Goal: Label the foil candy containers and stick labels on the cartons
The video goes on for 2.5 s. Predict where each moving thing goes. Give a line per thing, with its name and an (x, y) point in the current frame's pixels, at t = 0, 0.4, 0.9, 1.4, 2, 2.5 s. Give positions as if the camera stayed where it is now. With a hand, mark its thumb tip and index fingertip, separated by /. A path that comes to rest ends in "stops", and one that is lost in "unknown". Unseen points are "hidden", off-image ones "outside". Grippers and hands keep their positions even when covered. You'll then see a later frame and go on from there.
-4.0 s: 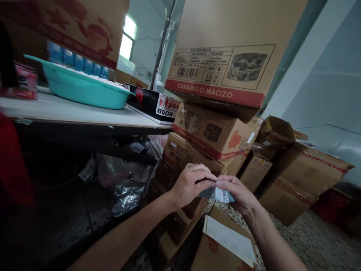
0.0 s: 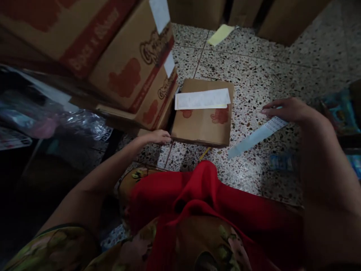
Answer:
light blue label strip: (258, 136) (272, 154) (233, 165) (232, 157) (248, 145) (240, 160)
white and yellow receipt slips: (202, 99) (202, 99) (202, 99) (202, 99) (205, 100) (200, 111)
left hand: (171, 142)/(168, 141) (183, 131)/(177, 132) (179, 132)/(173, 133) (180, 133)/(175, 136) (199, 100)/(197, 89) (198, 114)/(195, 105)
right hand: (258, 112)/(262, 111) (273, 135)/(269, 134) (227, 155)/(223, 146) (226, 143)/(224, 144) (244, 131)/(242, 132) (235, 147)/(232, 147)

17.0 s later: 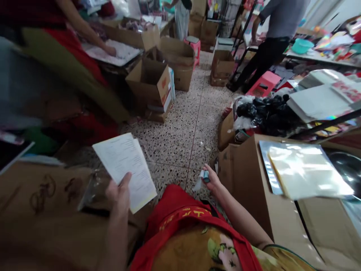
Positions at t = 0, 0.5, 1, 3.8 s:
light blue label strip: (202, 178) (190, 107) (216, 71) (351, 44)
white and yellow receipt slips: (126, 170) (173, 91) hidden hidden
left hand: (131, 172)/(125, 172) (174, 86)/(171, 88) unknown
right hand: (203, 164)/(203, 168) (199, 102)/(199, 104) (225, 69)/(224, 70) (354, 41)/(351, 44)

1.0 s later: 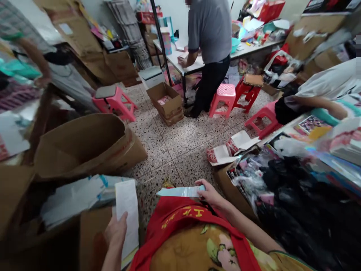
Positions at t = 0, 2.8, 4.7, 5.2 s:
light blue label strip: (182, 192) (271, 33) (245, 43) (245, 43)
white sheet with handwritten notes: hidden (268, 6) (267, 9) (264, 14)
right hand: (199, 193)/(196, 186) (272, 29)/(270, 32) unknown

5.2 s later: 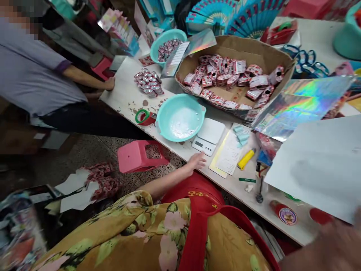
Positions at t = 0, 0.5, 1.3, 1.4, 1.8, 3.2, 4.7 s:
white sheet with handwritten notes: (301, 151) (212, 147) (169, 138) (170, 137) (174, 134) stops
teal basin with a few white candies: (180, 118) (172, 108) (170, 95) stops
slim white pen: hidden hidden hidden hidden (177, 145) (181, 136) (182, 136)
left hand: (206, 150)/(207, 154) (162, 126)/(162, 124) (159, 135)/(160, 130) (170, 146)/(174, 140) (166, 144)/(171, 145) (173, 139)/(173, 138) (171, 134)/(171, 133)

